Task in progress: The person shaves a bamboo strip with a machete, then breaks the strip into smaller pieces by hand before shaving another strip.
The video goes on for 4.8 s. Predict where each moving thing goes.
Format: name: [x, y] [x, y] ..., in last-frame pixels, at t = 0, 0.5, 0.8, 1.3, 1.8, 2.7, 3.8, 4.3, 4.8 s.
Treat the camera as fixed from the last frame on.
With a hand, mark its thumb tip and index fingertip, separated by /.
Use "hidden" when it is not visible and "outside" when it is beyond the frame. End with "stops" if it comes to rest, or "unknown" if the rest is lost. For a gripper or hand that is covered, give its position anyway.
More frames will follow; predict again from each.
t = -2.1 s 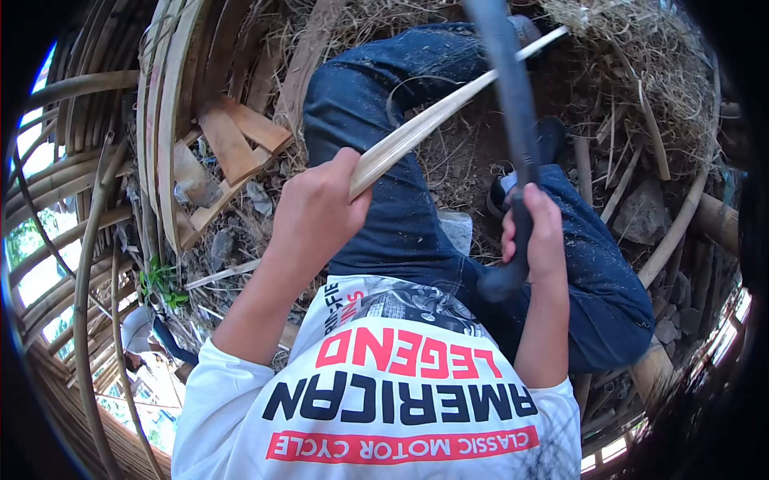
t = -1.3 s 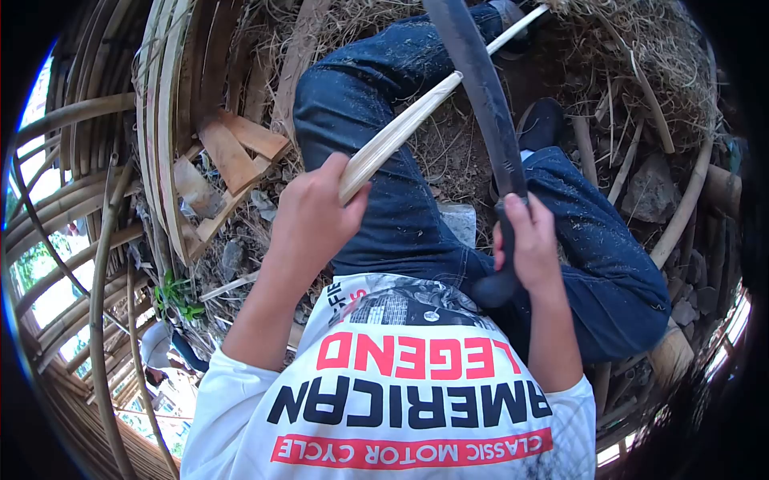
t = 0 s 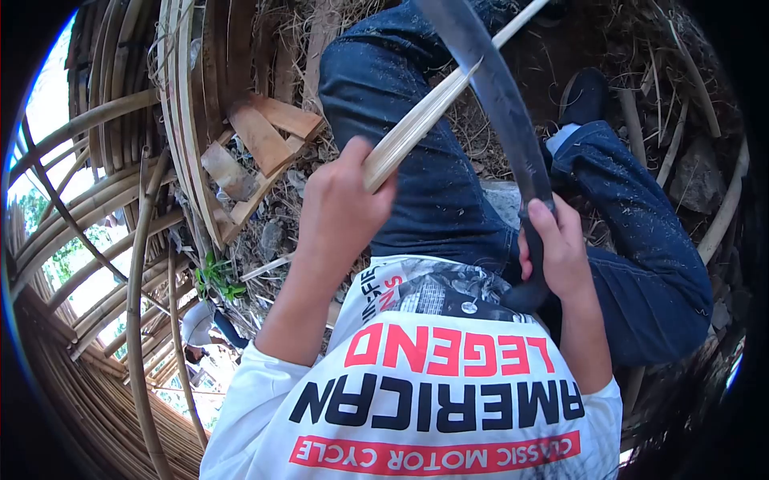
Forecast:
machete with black handle: [509, 120] [506, 122] [510, 116] [496, 122] [500, 106] [475, 101] [417, 152] [482, 80] [557, 45]
long pale bamboo strip: [451, 89] [442, 83] [447, 77] [437, 97] [488, 104] [512, 143] [533, 118] [522, 130] [521, 134]
left hand: [388, 164]/[369, 164] [383, 157]/[364, 158] [389, 148]/[367, 147] [411, 171]/[381, 154] [422, 197]/[406, 221] [452, 234]/[438, 265] [461, 231]/[453, 254] [453, 246]/[439, 247] [438, 257]/[423, 265]
right hand: [532, 196]/[521, 212] [531, 194]/[520, 217] [537, 182]/[527, 206] [515, 190]/[507, 202] [538, 198]/[556, 182] [596, 155]/[609, 162] [519, 210]/[538, 202] [580, 160]/[593, 157] [608, 113]/[622, 111]

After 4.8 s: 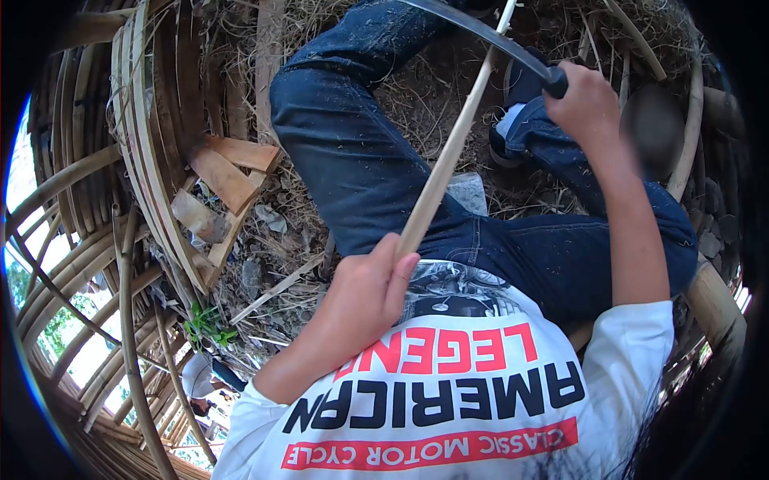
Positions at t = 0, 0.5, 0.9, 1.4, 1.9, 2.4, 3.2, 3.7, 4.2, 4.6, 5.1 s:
machete with black handle: [487, 34] [515, 16] outside [429, 33] outside outside outside outside outside outside outside
long pale bamboo strip: [464, 124] [458, 128] [458, 91] [467, 85] [475, 67] [479, 52] [485, 45] [492, 45] [499, 29] [524, 11] [537, 4]
left hand: [410, 254]/[398, 265] [401, 263]/[386, 278] [385, 264]/[381, 280] [404, 238]/[396, 264] [399, 254]/[391, 278] [395, 231]/[386, 235] [393, 253]/[383, 254] [394, 261]/[389, 256] [393, 252]/[389, 238] [405, 294]/[406, 246] [434, 286]/[413, 262]
right hand: [546, 85]/[560, 80] [562, 45]/[572, 37] [559, 36]/[576, 35] [516, 89]/[532, 84] [548, 40]/[559, 35] [534, 60]/[544, 53] [540, 42]/[547, 42] [524, 62]/[534, 60] [537, 55]/[546, 49] [572, 37]/[586, 37] [581, 38]/[596, 39]

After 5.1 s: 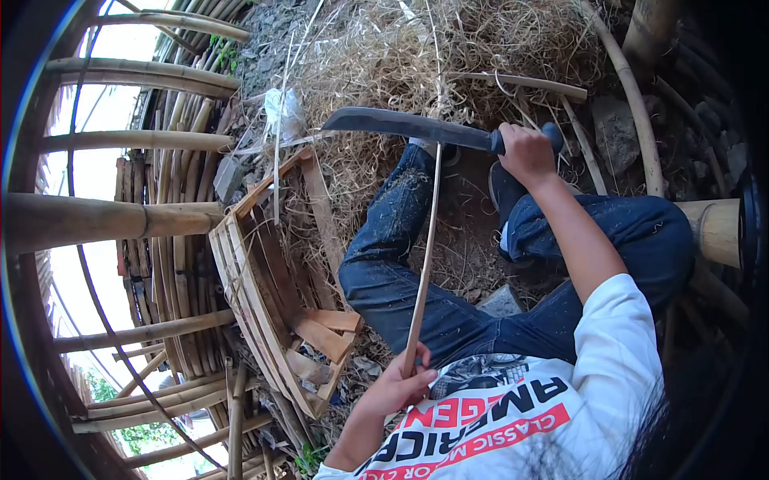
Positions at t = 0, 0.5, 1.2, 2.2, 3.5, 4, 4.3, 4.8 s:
machete with black handle: [433, 130] [416, 144] [437, 94] [355, 236] [397, 300] [402, 280] stops
long pale bamboo strip: [437, 174] [425, 162] [427, 137] [419, 146] [440, 154] [434, 150] [431, 154] [426, 160]
left hand: [436, 368]/[425, 359] [420, 359]/[403, 349] [419, 359]/[412, 344] [411, 332]/[422, 316] [439, 331]/[430, 314] [418, 316]/[405, 301] [410, 314]/[403, 304] [402, 316]/[397, 313]
right hand: [500, 145]/[508, 137] [481, 184]/[485, 176] [489, 145]/[493, 139] [449, 253]/[455, 243] [484, 290]/[489, 280] [488, 270]/[493, 260] stops

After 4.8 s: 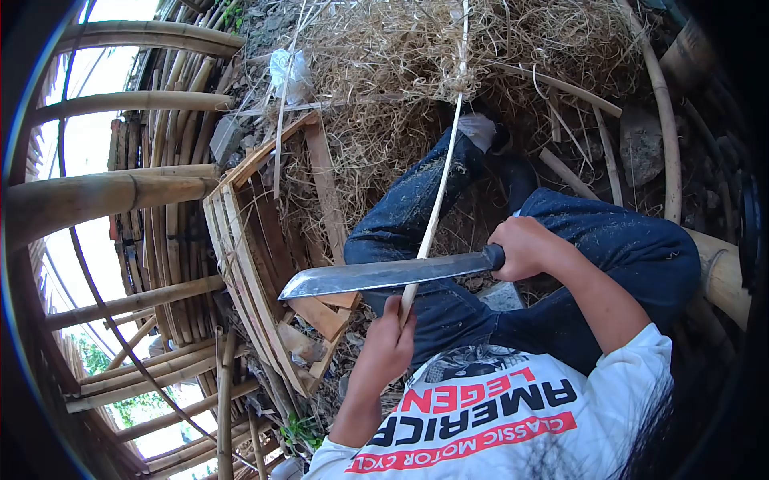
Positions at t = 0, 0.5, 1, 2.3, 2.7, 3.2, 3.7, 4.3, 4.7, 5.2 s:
machete with black handle: [408, 271] [409, 272] [392, 265] [439, 169] [415, 164] [412, 207] [396, 250] [460, 127] [406, 204] [400, 277]
long pale bamboo strip: [452, 146] [445, 146] [447, 151] [428, 148] [431, 150] [443, 148] [453, 154] [446, 166] [442, 154] [440, 162]
left hand: [411, 312]/[405, 307] [403, 318]/[399, 315] [421, 314]/[416, 310] [399, 313]/[405, 307] [403, 310]/[405, 303] [415, 315]/[414, 312] [422, 319]/[423, 316] [406, 343]/[409, 335] [417, 336]/[420, 329] [409, 351]/[423, 333]
right hand: [501, 269]/[504, 259] [501, 265]/[507, 255] [480, 280]/[485, 270] [516, 199]/[520, 185] [480, 228]/[498, 222] [486, 245]/[494, 234] [476, 266]/[484, 255] [518, 179]/[527, 177] [482, 244]/[491, 234] [474, 278]/[486, 258]

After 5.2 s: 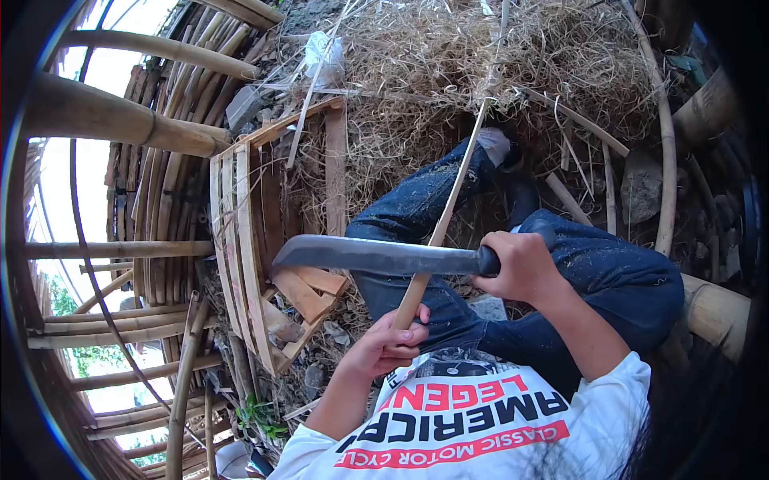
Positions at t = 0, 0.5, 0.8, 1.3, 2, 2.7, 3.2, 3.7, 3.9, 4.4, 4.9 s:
machete with black handle: [406, 258] [413, 269] [419, 278] [440, 244] [476, 227] [439, 263] [445, 262] [481, 203] [463, 213] [426, 271] [426, 263]
long pale bamboo strip: [469, 154] [476, 170] [471, 178] [467, 180] [456, 198] [460, 200] [460, 207] [436, 213] [448, 208] [439, 213] [438, 217]
left hand: [408, 328]/[423, 314] [444, 332]/[437, 316] [445, 336]/[440, 320] [440, 339]/[438, 321] [425, 335]/[421, 318] [440, 339]/[438, 318] [437, 341]/[435, 320] [423, 343]/[416, 325] [431, 337]/[423, 319] [406, 316]/[400, 302] [407, 314]/[402, 299]
right hand: [477, 271]/[492, 253] [480, 304]/[498, 290] [492, 308]/[506, 300] [503, 289]/[520, 281] [533, 272]/[545, 267] [515, 291]/[527, 282] [523, 286]/[533, 276] [542, 257]/[553, 254] [522, 274]/[533, 272] [501, 305]/[510, 303] [502, 292]/[509, 283]

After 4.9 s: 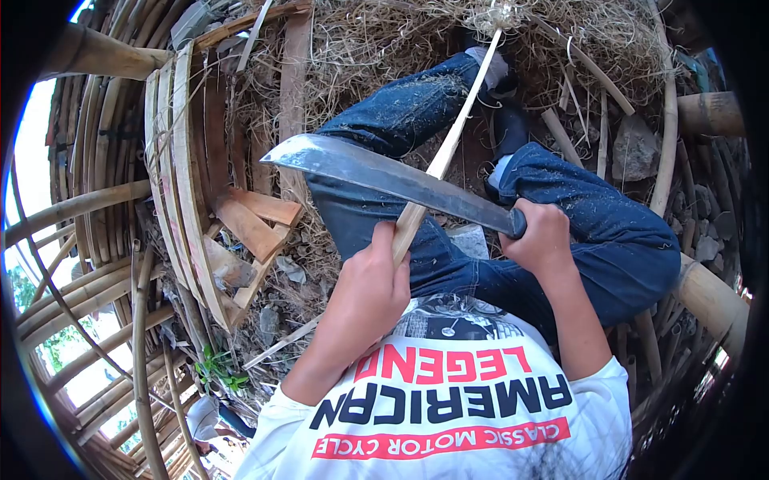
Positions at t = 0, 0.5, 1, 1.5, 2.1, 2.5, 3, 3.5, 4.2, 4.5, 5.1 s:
machete with black handle: [415, 186] [411, 181] [413, 178] [431, 133] [452, 107] [481, 134] [483, 129] [480, 132] [487, 140] [480, 141] [423, 171]
long pale bamboo strip: [460, 122] [454, 131] [444, 132] [418, 143] [429, 129] [435, 124] [458, 123] [458, 123] [458, 123] [458, 123] [472, 119]
left hand: [403, 253]/[396, 232] [401, 258]/[398, 244] [383, 260]/[383, 249] [369, 269]/[372, 259] [381, 238]/[382, 233] [388, 240]/[378, 218] [313, 234]/[325, 176] [322, 319]/[369, 161] [403, 225]/[394, 201] [382, 215]/[395, 162] [449, 233]/[447, 244]
right hand: [507, 228]/[516, 219] [507, 220]/[518, 209] [509, 208]/[519, 199] [519, 194]/[529, 189] [516, 205]/[525, 205] [507, 237]/[514, 240] [510, 242]/[513, 243] [508, 245]/[510, 242] [507, 238]/[509, 238] [502, 236]/[506, 238] [485, 246]/[497, 245]

